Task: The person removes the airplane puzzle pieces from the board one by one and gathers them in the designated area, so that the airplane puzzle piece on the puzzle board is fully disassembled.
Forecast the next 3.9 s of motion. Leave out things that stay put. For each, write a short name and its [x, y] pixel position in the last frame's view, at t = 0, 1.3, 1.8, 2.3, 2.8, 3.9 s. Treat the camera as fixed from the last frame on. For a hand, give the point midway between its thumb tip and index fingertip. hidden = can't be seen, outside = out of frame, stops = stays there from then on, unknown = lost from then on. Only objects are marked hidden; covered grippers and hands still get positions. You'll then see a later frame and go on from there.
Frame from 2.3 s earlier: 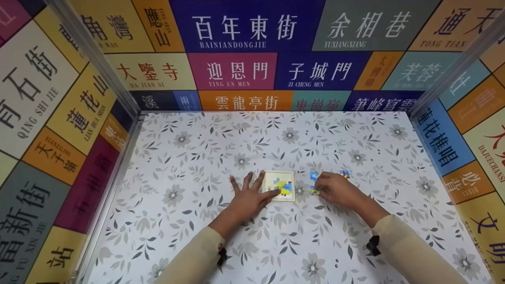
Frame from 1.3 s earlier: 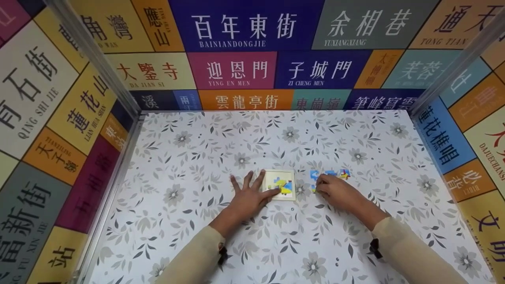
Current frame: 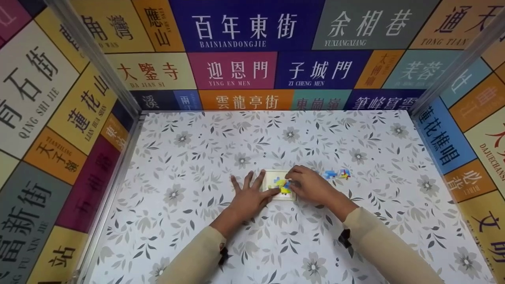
yellow airplane-body puzzle piece: [280, 184] [279, 183] [280, 182] [279, 182] [279, 182] [301, 185]
right hand: [292, 180] [283, 178] [284, 180] [284, 179] [280, 178] [306, 179]

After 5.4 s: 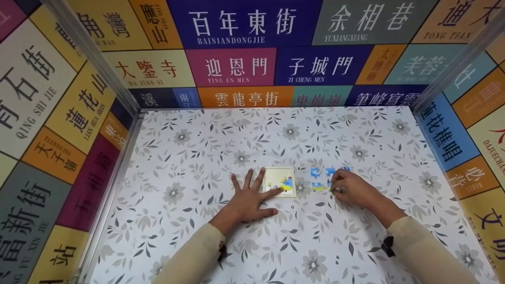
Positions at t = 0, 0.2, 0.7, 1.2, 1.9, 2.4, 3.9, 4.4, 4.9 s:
right hand: [336, 188] [335, 187] [334, 188] [317, 183] [292, 180] [288, 180] [288, 178] [289, 180] [292, 176]

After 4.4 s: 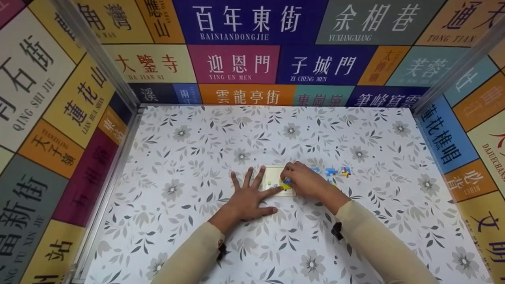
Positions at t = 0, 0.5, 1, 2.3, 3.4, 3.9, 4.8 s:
blue puzzle piece with yellow corner: [287, 181] [291, 179] [310, 180] [349, 188] stops
right hand: [289, 179] [293, 175] [311, 176] [353, 189] [353, 187] [339, 181] [291, 186]

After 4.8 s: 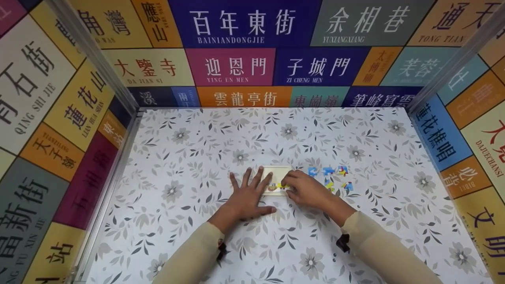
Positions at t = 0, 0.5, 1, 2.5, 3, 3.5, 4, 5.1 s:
white puzzle piece with red spot: [270, 189] [270, 189] [270, 189] [267, 188] [267, 188] [267, 187] [269, 186] [284, 186]
right hand: [289, 186] [286, 188] [282, 186] [272, 183] [272, 183] [270, 183] [270, 182] [287, 181]

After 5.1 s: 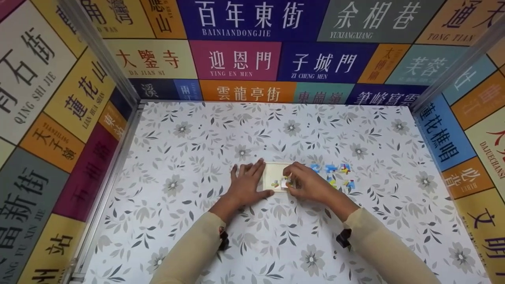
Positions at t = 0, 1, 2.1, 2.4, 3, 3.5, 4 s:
white puzzle piece with red spot: [286, 183] [319, 201] [320, 199] hidden hidden hidden hidden
right hand: [289, 177] [325, 201] [323, 201] [319, 199] [292, 183] [282, 180] [281, 180]

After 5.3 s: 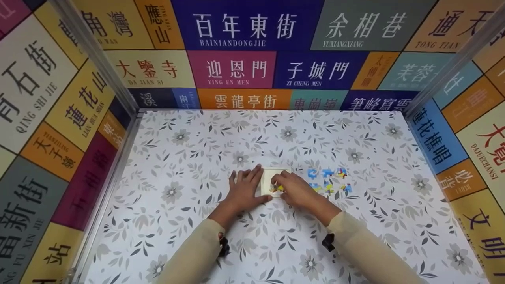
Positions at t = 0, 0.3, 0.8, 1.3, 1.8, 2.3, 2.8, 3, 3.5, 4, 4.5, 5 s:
yellow, brown and white puzzle piece: [277, 189] [277, 189] [278, 189] [277, 191] [277, 190] [296, 193] [317, 196] [323, 198] [331, 203] stops
right hand: [282, 187] [282, 187] [282, 187] [282, 187] [285, 184] [302, 187] [323, 190] [330, 192] [338, 201] stops

